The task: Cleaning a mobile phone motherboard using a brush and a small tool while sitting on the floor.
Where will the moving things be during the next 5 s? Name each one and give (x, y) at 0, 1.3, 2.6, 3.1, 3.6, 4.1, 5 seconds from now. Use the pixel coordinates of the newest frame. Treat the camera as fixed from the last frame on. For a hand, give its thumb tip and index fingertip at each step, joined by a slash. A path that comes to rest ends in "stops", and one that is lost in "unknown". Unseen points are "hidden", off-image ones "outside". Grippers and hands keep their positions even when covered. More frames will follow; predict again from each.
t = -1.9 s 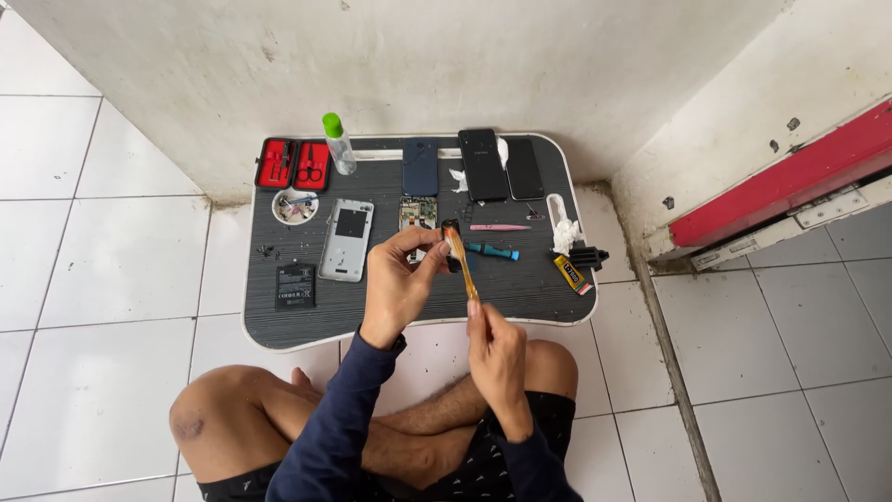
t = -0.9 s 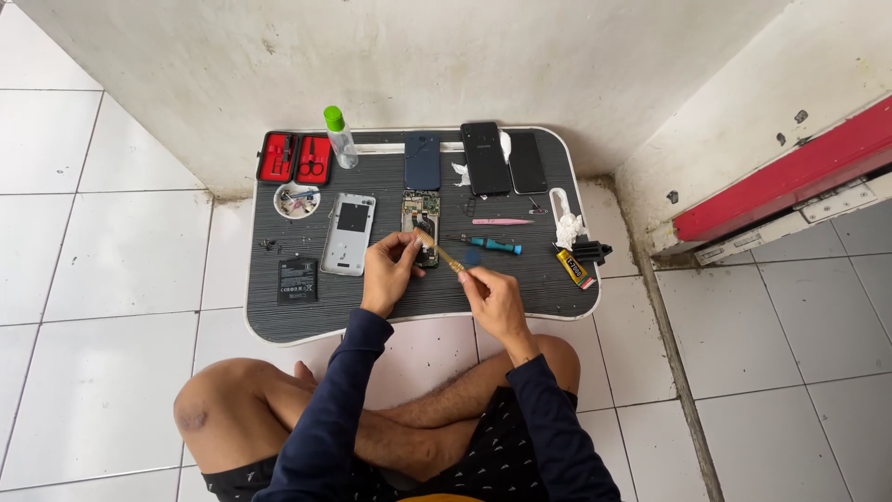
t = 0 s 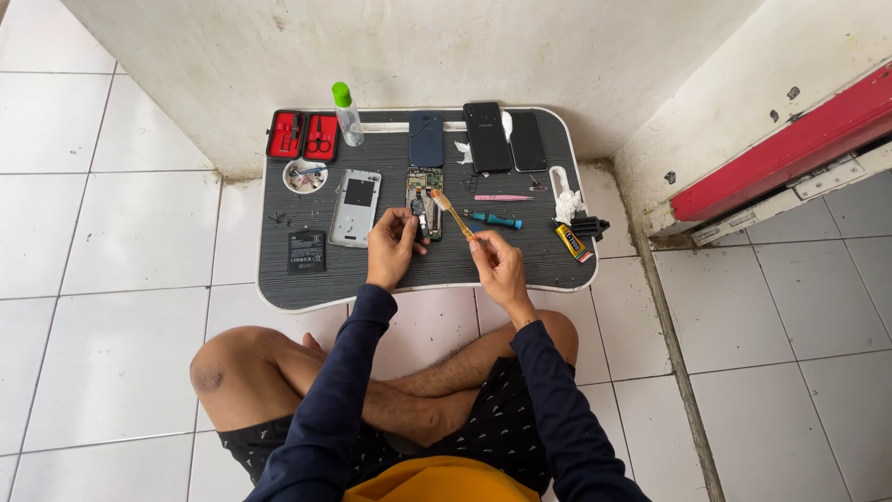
orange toothbrush: (463, 226) (475, 216) (485, 214) (460, 235) (460, 235) (456, 237) (493, 210)
small black phone speaker module: (420, 219) (437, 238) (459, 223) (425, 226) (422, 227) (417, 224) (443, 228)
left hand: (413, 218)/(416, 218) (434, 235)/(438, 236) (457, 237)/(455, 233) (418, 229)/(420, 222) (413, 231)/(416, 224) (412, 230)/(415, 224) (437, 236)/(438, 226)

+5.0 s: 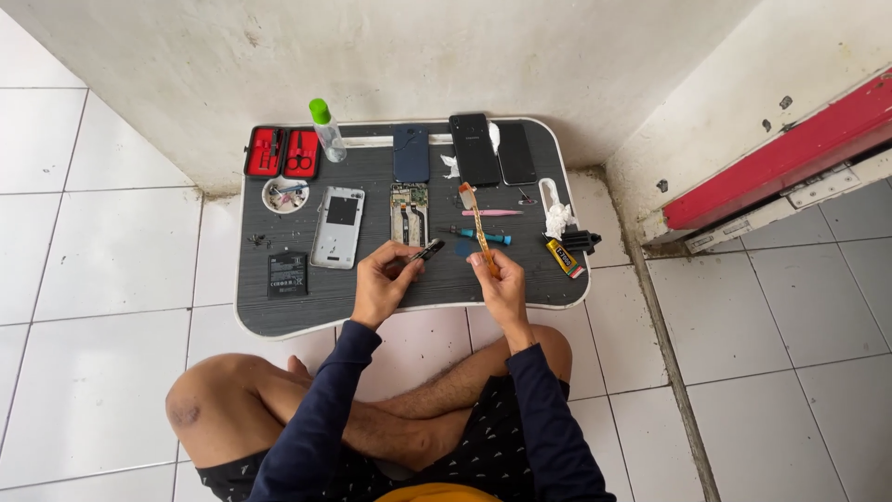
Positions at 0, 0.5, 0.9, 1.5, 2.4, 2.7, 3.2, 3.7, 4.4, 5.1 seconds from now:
orange toothbrush: (479, 230) (489, 227) (501, 227) (520, 221) (497, 233) (467, 233) (485, 230) (485, 233) (504, 225) (504, 223)
small black phone speaker module: (428, 251) (461, 253) (467, 245) (484, 240) (461, 257) (422, 258) (324, 291) (320, 288) (317, 288) (313, 287)
left hand: (422, 260)/(423, 249) (438, 257)/(431, 234) (390, 254)/(385, 249) (421, 280)/(404, 294) (427, 264)/(426, 254) (416, 258)/(415, 263) (322, 288)/(312, 278) (319, 288)/(307, 281) (373, 274)/(362, 269) (458, 268)/(461, 247)
right hand: (473, 259)/(468, 264) (476, 257)/(475, 265) (483, 254)/(480, 262) (498, 248)/(493, 251) (476, 265)/(475, 266) (455, 263)/(450, 263) (477, 256)/(466, 260) (477, 259)/(468, 264) (501, 251)/(482, 255) (509, 250)/(490, 260)

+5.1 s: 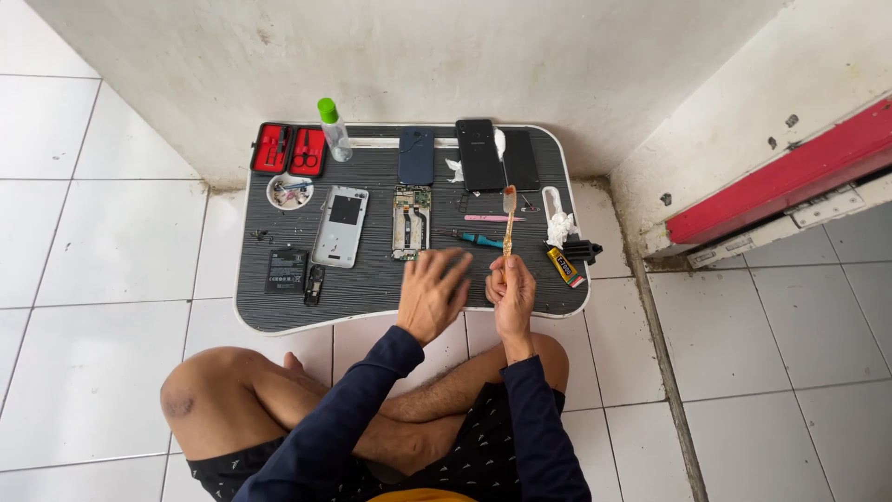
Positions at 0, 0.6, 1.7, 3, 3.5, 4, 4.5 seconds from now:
orange toothbrush: (509, 231) (504, 234) (500, 237) (447, 264) (472, 251) (459, 244) (437, 221)
opened phone chassis with motherboard: (411, 223) (411, 224) (404, 222) (394, 218) stops
left hand: (460, 276)/(464, 255) (428, 246)/(381, 211) (399, 221)/(395, 209) (398, 220)/(387, 202) stops
right hand: (513, 259)/(493, 269) (509, 261)/(489, 270) (507, 263)/(488, 272) (459, 283)/(457, 281) (478, 271)/(476, 267) (455, 258)/(456, 253) (422, 252)/(424, 252)

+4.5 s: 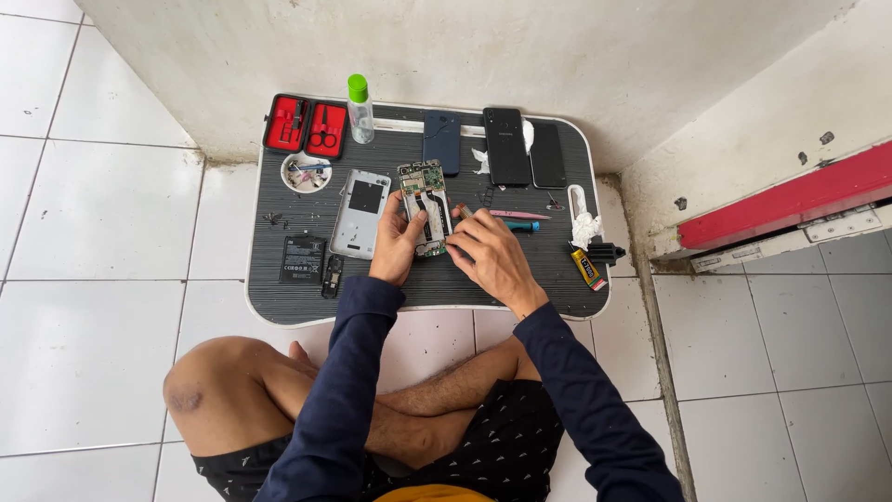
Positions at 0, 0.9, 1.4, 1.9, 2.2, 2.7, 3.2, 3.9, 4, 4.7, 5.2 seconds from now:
small green circuit board: (439, 247) hidden hidden (443, 242) (446, 243) (442, 242) (443, 240) (444, 236) (440, 237) (436, 240) (478, 248)
left hand: (428, 210)/(419, 188) (444, 251)/(429, 189) (442, 246)/(425, 186) (441, 247)/(424, 189) (441, 247)/(423, 187) (441, 246)/(421, 184) (439, 243)/(420, 184) (436, 237)/(420, 180) (432, 235)/(418, 182) (417, 220)/(415, 193) (415, 226)/(405, 206)
right hand: (449, 244)/(450, 244) (451, 243)/(451, 244) (447, 239)/(449, 241) (452, 239)/(450, 243) (457, 237)/(455, 237) (449, 237)/(453, 240) (448, 230)/(457, 239) (445, 252)/(443, 245) (438, 251)/(436, 244) (436, 245)/(435, 244) (492, 249)/(489, 247)

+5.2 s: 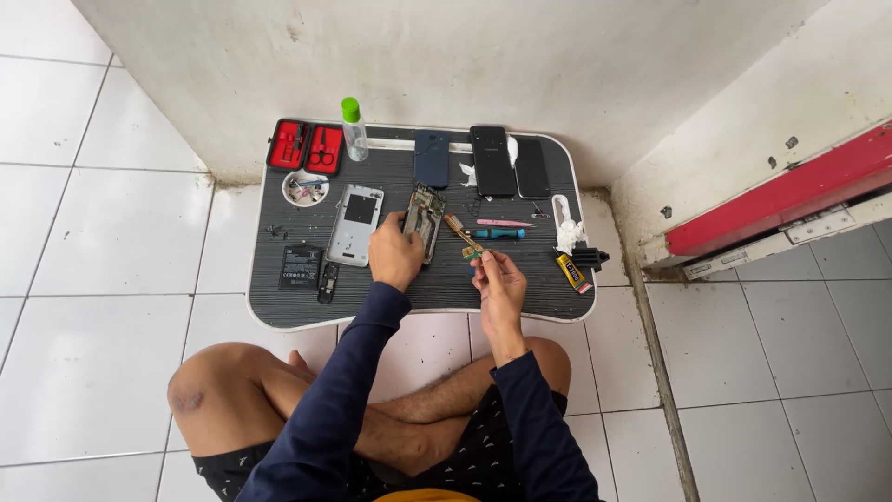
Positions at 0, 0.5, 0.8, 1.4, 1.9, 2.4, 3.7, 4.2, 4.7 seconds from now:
orange toothbrush: (478, 248) (478, 248) (478, 248) (484, 256) (452, 294) (457, 291) (460, 287) stops
small green circuit board: (471, 254) (473, 255) (461, 273) (418, 261) (430, 258) stops
left hand: (412, 236)/(402, 218) (443, 239)/(440, 251) (459, 264)/(460, 259) (417, 260)/(415, 253) (423, 263)/(424, 258) (422, 263)/(424, 255) (422, 265)/(420, 257) stops
right hand: (484, 254)/(481, 253) (483, 259)/(481, 259) (457, 273)/(458, 271) (499, 269)/(496, 267) (463, 316)/(454, 297) (467, 319)/(461, 298) (472, 315)/(465, 292) stops

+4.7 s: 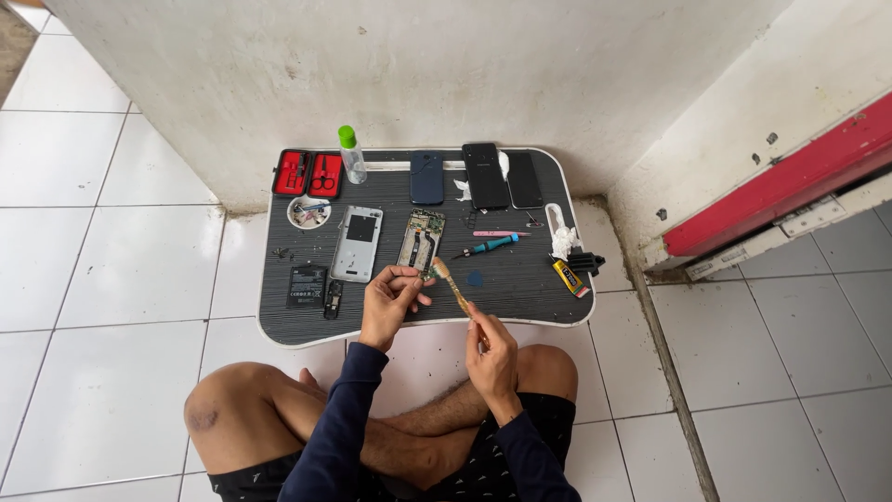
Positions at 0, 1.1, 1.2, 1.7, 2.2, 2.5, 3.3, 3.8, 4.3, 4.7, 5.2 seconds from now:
orange toothbrush: (459, 296) (460, 257) (456, 257) (448, 260) (454, 267) (459, 270) (445, 302) (438, 312) (434, 314) (444, 307) (444, 308)
small green circuit board: (428, 279) (455, 285) (451, 285) (460, 292) (453, 294) (450, 291) (417, 276) (412, 287) stops
left hand: (419, 281)/(416, 273) (443, 294)/(448, 287) (444, 294)/(449, 287) (447, 293)/(451, 288) (442, 291)/(444, 290) (446, 288)/(445, 275) (409, 277)/(411, 279) stops
right hand: (472, 323)/(466, 306) (459, 293)/(454, 287) (455, 290)/(450, 282) (443, 293)/(439, 292) (468, 284)/(448, 305) (457, 292)/(459, 307) (455, 323)/(443, 326) (448, 333)/(445, 328) (447, 339)/(444, 332) (454, 331)/(450, 323) (455, 333)/(450, 327)

